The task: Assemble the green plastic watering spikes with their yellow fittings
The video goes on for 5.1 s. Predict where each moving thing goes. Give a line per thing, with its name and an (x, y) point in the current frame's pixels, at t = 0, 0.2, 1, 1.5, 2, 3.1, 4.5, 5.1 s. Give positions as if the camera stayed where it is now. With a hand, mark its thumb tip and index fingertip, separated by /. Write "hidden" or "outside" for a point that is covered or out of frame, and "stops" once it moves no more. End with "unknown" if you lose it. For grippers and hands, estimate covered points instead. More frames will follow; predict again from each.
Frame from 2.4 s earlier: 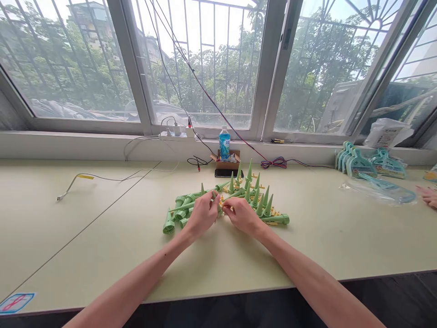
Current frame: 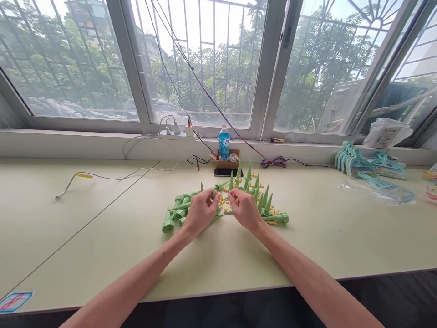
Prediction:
left hand: (220, 194)/(217, 203) (221, 198)/(219, 205) (221, 193)/(219, 194) (229, 204)/(228, 210) (223, 198)/(221, 205) (222, 195)/(215, 206) stops
right hand: (231, 193)/(229, 201) (228, 201)/(225, 198) (225, 211)/(222, 199) (228, 209)/(223, 203) (226, 205)/(222, 201) (226, 196)/(224, 198) stops

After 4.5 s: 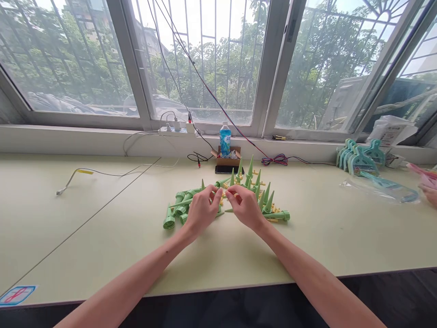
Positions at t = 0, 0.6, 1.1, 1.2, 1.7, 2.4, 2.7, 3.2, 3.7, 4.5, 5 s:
right hand: (227, 193)/(226, 197) (227, 194)/(227, 199) (227, 196)/(227, 202) (227, 196)/(227, 202) (227, 196)/(227, 203) (227, 197)/(225, 204) (228, 197)/(227, 205) stops

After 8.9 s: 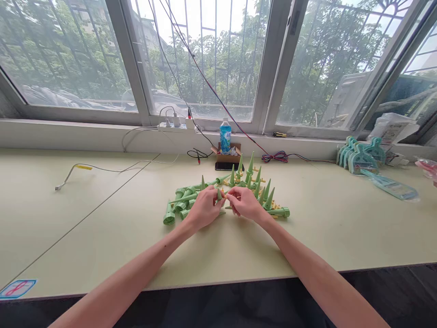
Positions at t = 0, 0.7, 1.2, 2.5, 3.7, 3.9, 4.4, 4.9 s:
right hand: (227, 196)/(228, 201) (228, 192)/(235, 208) (227, 194)/(228, 198) (227, 193)/(231, 200) (228, 192)/(236, 205) (228, 190)/(236, 206) (228, 194)/(230, 201) (228, 191)/(236, 206)

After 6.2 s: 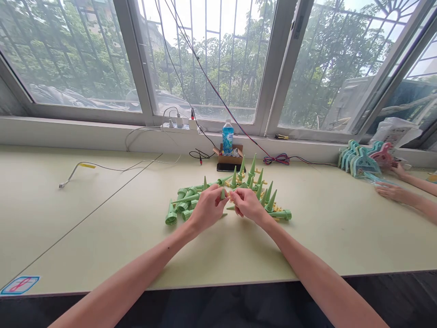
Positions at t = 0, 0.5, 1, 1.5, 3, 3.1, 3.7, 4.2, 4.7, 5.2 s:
green plastic watering spike: (223, 194) (221, 189) (222, 192) (222, 193) (220, 185) (218, 185) (215, 207) (209, 166) (212, 171) (211, 178)
small yellow valve fitting: (227, 194) (227, 191) (226, 196) (226, 196) (223, 187) (221, 187) (212, 202) (210, 161) (215, 168) hidden
left hand: (228, 197)/(228, 202) (225, 189)/(226, 196) (224, 189)/(219, 201) (222, 190)/(217, 201) (222, 186)/(219, 193) (221, 186)/(218, 192) (210, 220)/(218, 220) (206, 158)/(204, 166) (217, 166)/(211, 168) (219, 175)/(213, 177)
right hand: (230, 192)/(233, 203) (230, 190)/(235, 200) (226, 197)/(231, 204) (226, 202)/(232, 207) (230, 191)/(231, 198) (232, 189)/(232, 198) (221, 208)/(227, 218) (214, 215)/(221, 224) stops

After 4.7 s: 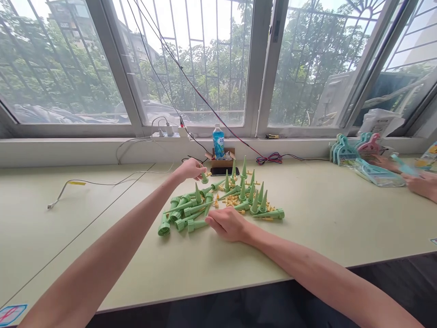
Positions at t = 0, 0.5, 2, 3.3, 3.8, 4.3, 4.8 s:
green plastic watering spike: (198, 225) (198, 225) (198, 225) (213, 213) stops
left hand: (210, 172)/(205, 175) (213, 181)/(206, 184) (205, 190)/(196, 199) (217, 200)/(216, 204) (215, 198)/(211, 204) (218, 204)/(211, 211) (221, 201)/(212, 207)
right hand: (208, 220)/(216, 227) (207, 220)/(215, 227) (217, 208)/(226, 218) (227, 194)/(226, 196) (229, 196)/(225, 198) (231, 200)/(222, 200) (229, 202)/(225, 208)

